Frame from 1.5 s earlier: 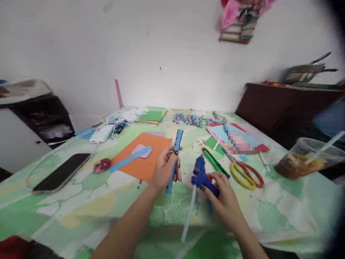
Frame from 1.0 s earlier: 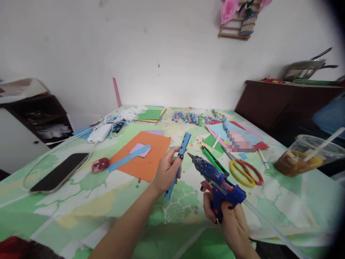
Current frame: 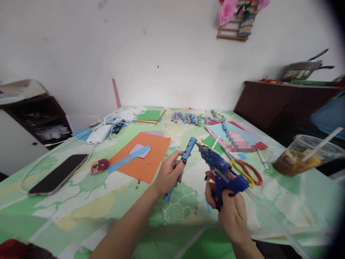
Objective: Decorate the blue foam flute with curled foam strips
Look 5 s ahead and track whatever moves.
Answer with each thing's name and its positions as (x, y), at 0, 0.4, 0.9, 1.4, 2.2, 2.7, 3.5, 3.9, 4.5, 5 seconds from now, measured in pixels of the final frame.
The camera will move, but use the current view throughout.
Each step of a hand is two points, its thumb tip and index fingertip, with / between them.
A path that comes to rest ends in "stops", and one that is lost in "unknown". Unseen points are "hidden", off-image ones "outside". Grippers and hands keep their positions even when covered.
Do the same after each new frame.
blue foam flute with black dots: (181, 166) (181, 166) (181, 167) (181, 166) (181, 166) (177, 166) (178, 169) (183, 172) stops
blue hot glue gun: (223, 173) (225, 172) (223, 173) (220, 174) (217, 177) (208, 180) (196, 183) stops
left hand: (185, 161)/(189, 155) (184, 161)/(188, 155) (185, 161)/(189, 155) (184, 160)/(188, 154) (184, 161)/(189, 155) (180, 155)/(185, 154) (182, 155)/(185, 165) (188, 159)/(190, 169) (190, 159)/(192, 169) (189, 160)/(190, 167)
right hand: (224, 186)/(207, 176) (226, 183)/(207, 176) (223, 183)/(207, 173) (220, 185)/(205, 181) (218, 189)/(206, 183) unknown

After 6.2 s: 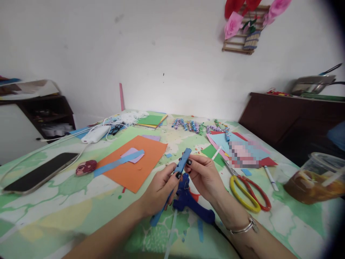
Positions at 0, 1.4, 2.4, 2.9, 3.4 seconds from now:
blue foam flute with black dots: (172, 186) (171, 187) (162, 153) (159, 159) (168, 179)
blue hot glue gun: (188, 199) (188, 199) (186, 195) (205, 161) (207, 173)
left hand: (180, 172)/(179, 181) (179, 169)/(181, 181) (166, 144)/(166, 142) (162, 149)/(160, 149) (172, 166)/(171, 163)
right hand: (188, 161)/(186, 156) (184, 165)/(185, 158) (197, 219)/(194, 194) (201, 169)/(200, 177) (202, 179)/(197, 188)

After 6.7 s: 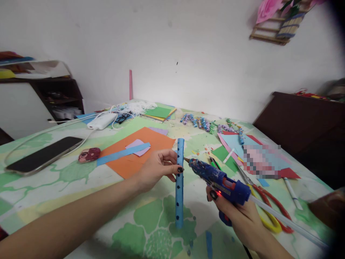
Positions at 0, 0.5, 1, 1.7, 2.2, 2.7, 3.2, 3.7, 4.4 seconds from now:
blue foam flute with black dots: (180, 183) (180, 182) (175, 174) (170, 180) (175, 189) (177, 190) stops
blue hot glue gun: hidden hidden (224, 176) (189, 196) stops
left hand: (185, 169)/(180, 163) (184, 170)/(179, 164) (180, 157)/(178, 154) (181, 161)/(186, 150) (187, 169)/(193, 156) (189, 172)/(194, 158) (189, 175)/(195, 160) stops

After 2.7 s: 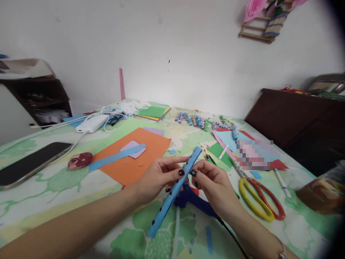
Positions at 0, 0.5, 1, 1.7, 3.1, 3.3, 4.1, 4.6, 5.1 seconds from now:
blue foam flute with black dots: (176, 191) (176, 191) (177, 192) (176, 192) (165, 177) (165, 178) (175, 172) stops
short blue foam strip: (209, 240) (209, 240) (209, 240) (209, 240) (209, 240) (202, 220) (179, 157) stops
left hand: (187, 172)/(191, 157) (187, 175)/(192, 159) (188, 177)/(193, 161) (187, 175)/(192, 159) (175, 154)/(176, 150) (176, 155)/(176, 151) (178, 161)/(176, 157) (179, 163)/(176, 158) (179, 164)/(176, 158)

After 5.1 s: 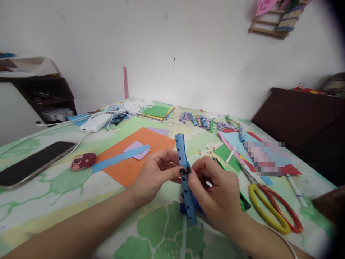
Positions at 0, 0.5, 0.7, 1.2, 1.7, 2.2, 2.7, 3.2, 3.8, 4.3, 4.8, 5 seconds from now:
blue foam flute with black dots: (185, 180) (186, 184) (186, 184) (185, 186) (184, 192) (181, 196) (187, 173) (184, 174) (184, 178) (188, 175) (189, 174) (190, 173)
short blue foam strip: (188, 165) (190, 163) (191, 163) (194, 160) (202, 150) (218, 137) hidden hidden hidden hidden hidden hidden
left hand: (188, 170)/(184, 163) (191, 174)/(185, 167) (191, 174)/(186, 167) (190, 176)/(189, 167) (193, 179)/(190, 170) (189, 172)/(189, 166) (187, 172)/(183, 165) (187, 182)/(185, 172) (184, 190)/(184, 178) (182, 181)/(178, 172) (180, 179)/(172, 168) (178, 178)/(168, 167)
right hand: (191, 173)/(196, 182) (194, 172)/(196, 181) (194, 171)/(197, 180) (200, 163)/(201, 171) (210, 151)/(213, 160) (225, 143)/(223, 140) (192, 177)/(187, 169) (200, 185)/(188, 176) (203, 189)/(190, 180) (204, 185)/(192, 177) (205, 184)/(193, 175) (206, 182)/(193, 174)

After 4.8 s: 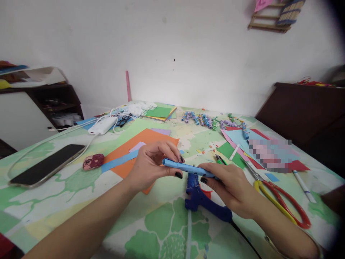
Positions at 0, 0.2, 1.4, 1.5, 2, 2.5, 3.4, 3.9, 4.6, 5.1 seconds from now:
blue foam flute with black dots: (192, 170) (193, 169) (175, 152) (173, 151) (177, 149) (166, 140) (175, 147) (174, 146) stops
blue hot glue gun: (199, 198) (199, 198) (199, 198) (199, 198) (199, 198) (197, 195) (229, 172) (226, 175) stops
left hand: (184, 175)/(176, 164) (182, 174)/(172, 163) (171, 139)/(167, 133) (166, 134)/(163, 128) (178, 145)/(180, 144) (169, 136)/(170, 136) (179, 148)/(177, 149) (177, 146)/(176, 147) stops
right hand: (208, 179)/(196, 172) (209, 178)/(197, 171) (187, 181)/(181, 177) (187, 179)/(184, 181) (188, 178)/(190, 177) (211, 208)/(212, 202) (219, 180)/(214, 179) (216, 182)/(211, 182) (215, 183)/(218, 186) (217, 183)/(222, 190)

